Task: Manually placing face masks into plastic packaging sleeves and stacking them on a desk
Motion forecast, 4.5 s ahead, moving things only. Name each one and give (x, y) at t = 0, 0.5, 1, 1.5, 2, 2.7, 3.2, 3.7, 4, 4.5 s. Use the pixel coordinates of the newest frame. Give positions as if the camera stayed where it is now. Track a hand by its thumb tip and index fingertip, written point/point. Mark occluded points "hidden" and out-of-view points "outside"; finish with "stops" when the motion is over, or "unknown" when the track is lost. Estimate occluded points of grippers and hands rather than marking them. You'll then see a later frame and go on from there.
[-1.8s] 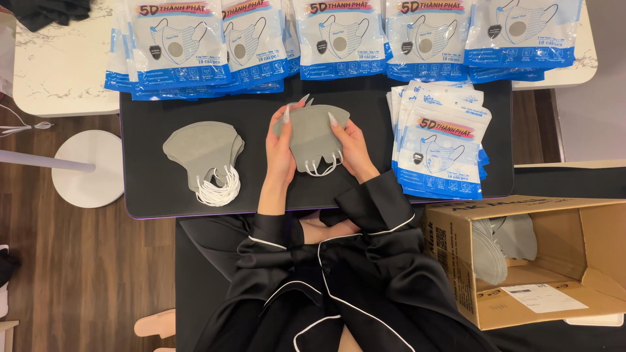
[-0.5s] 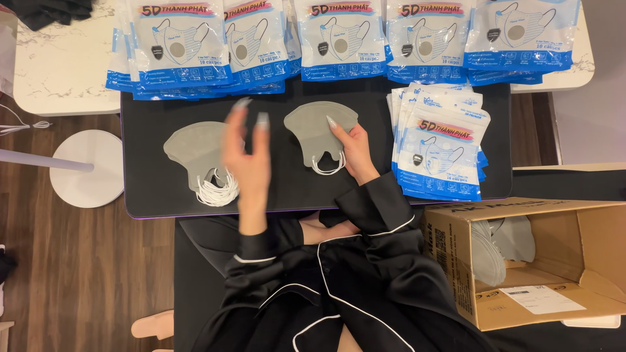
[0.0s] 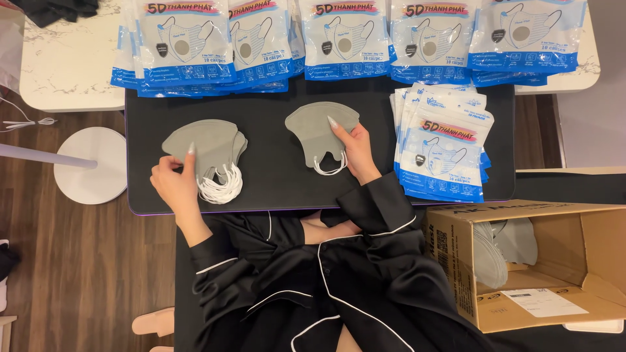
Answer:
bunch of grey face masks: (321, 130) (321, 130) (335, 133) (323, 133) (318, 127) (318, 128) (317, 127) (323, 125) (331, 125) (321, 126)
grey face mask: (201, 147) (164, 158) (308, 115) (318, 119) (317, 121) (316, 122) (316, 122) (319, 121) hidden hidden
grey face mask: hidden (206, 144) (206, 144) (206, 144) (206, 144) (198, 145) (171, 157) (258, 126) (303, 119) (315, 119)
left hand: (194, 154)/(182, 166) (150, 165)/(158, 170) (293, 126)/(285, 122) (303, 124)/(291, 123) (216, 134)/(192, 135) (193, 155)/(183, 167) (164, 167)/(166, 171) (251, 142)/(225, 136) (296, 134)/(279, 121) (316, 127)/(263, 106)

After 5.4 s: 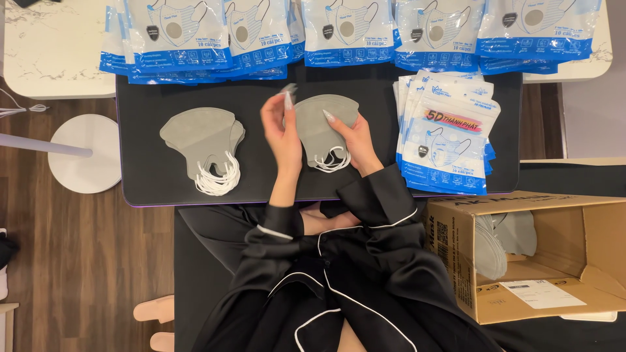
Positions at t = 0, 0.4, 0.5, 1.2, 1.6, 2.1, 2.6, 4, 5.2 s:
bunch of grey face masks: (323, 125) (321, 114) (321, 111) (319, 103) (320, 104) (326, 106) (318, 105) stops
grey face mask: (323, 122) (321, 112) (321, 109) (319, 101) (320, 102) hidden hidden hidden hidden
grey face mask: (199, 135) (199, 135) (195, 134) (172, 141) (139, 129) (303, 98) (309, 99) (316, 97) hidden
grey face mask: hidden hidden hidden hidden (197, 135) (197, 135) (197, 135) (189, 136) (312, 97)
left hand: (289, 106)/(280, 98) (197, 138)/(170, 155) (199, 141)/(179, 155) (171, 149)/(168, 164) (140, 141)/(149, 147) (293, 104)/(287, 119) (296, 102)/(287, 121) (190, 132)/(134, 140) (286, 93)/(275, 81)
right hand: (327, 115)/(332, 106) (332, 105)/(336, 95) (330, 103)/(334, 93) (328, 94)/(333, 84) (328, 96)/(332, 87) (331, 99)/(332, 89) (333, 96)/(331, 89) (330, 95)/(329, 89) (332, 102)/(330, 92)

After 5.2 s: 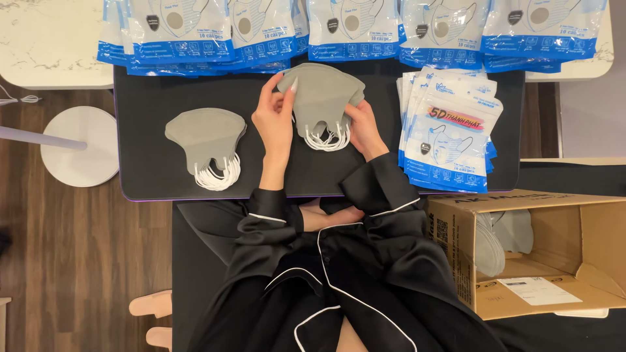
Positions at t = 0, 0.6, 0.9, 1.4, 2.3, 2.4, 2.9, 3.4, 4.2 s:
grey face mask: (205, 136) (205, 136) (205, 136) (190, 134) (307, 94) (313, 94) (319, 96) stops
grey face mask: hidden hidden hidden hidden (205, 135) (205, 135) (205, 135) (205, 135) (184, 137)
left hand: (291, 88)/(280, 76) (294, 93)/(268, 73) (205, 116)/(156, 117) (179, 138)/(168, 147) (289, 101)/(275, 91) (298, 101)/(281, 90) (301, 102)/(286, 93) (191, 134)/(171, 147) (169, 143)/(174, 173)

